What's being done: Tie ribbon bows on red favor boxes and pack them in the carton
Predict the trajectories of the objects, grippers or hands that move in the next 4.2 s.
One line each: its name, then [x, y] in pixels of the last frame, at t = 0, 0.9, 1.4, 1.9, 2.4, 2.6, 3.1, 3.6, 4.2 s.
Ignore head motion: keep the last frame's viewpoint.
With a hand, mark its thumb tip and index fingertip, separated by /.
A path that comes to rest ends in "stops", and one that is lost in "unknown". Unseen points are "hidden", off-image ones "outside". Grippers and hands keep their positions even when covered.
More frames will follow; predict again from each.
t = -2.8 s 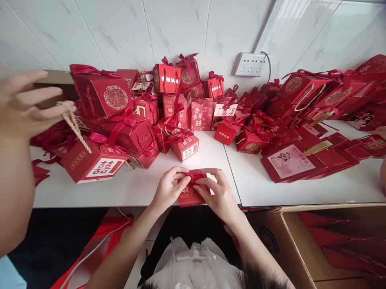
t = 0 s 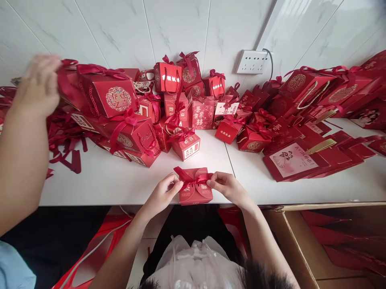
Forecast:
left hand: [182, 181]/[176, 190] [184, 179]/[181, 182] [194, 183]/[194, 184] [194, 185]/[194, 184] [193, 182]/[198, 179] [194, 182]/[201, 178] [196, 183]/[195, 171] [187, 186]/[189, 174] [185, 180]/[182, 191]
right hand: [205, 180]/[213, 186] [191, 164]/[193, 168] [181, 168]/[184, 171] [215, 173]/[218, 186] [208, 160]/[211, 164] [200, 157]/[204, 161] [224, 166]/[217, 169] [219, 177]/[219, 182] [213, 179]/[218, 190]

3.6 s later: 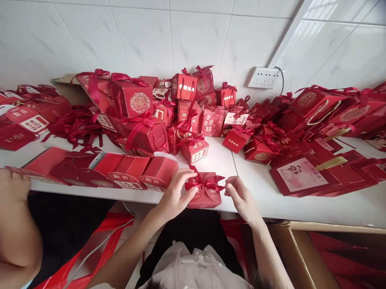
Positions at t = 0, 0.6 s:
left hand: [195, 187]/[198, 176] [193, 182]/[189, 192]
right hand: [226, 182]/[226, 187] [220, 183]/[224, 195]

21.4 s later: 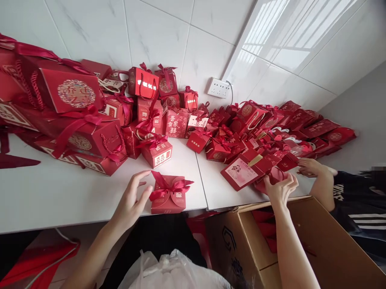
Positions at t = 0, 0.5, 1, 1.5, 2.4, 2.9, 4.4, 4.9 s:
small red favor box with ribbon bow: [168, 194] [171, 191] [157, 189] [147, 185] [143, 195] [147, 192] [152, 189] [152, 190]
left hand: [148, 185]/[148, 172] [173, 193]/[176, 190] [154, 205]/[167, 209] [141, 193]/[137, 176] [120, 178]/[121, 183] [132, 182]/[130, 192] [149, 184]/[150, 187] [149, 184]/[150, 186]
right hand: [261, 176]/[283, 170] [226, 182]/[223, 180] [183, 187]/[184, 190] [158, 207]/[156, 216] [156, 240]/[160, 244] [157, 175]/[167, 187] [157, 216]/[162, 225] [139, 223]/[138, 238]

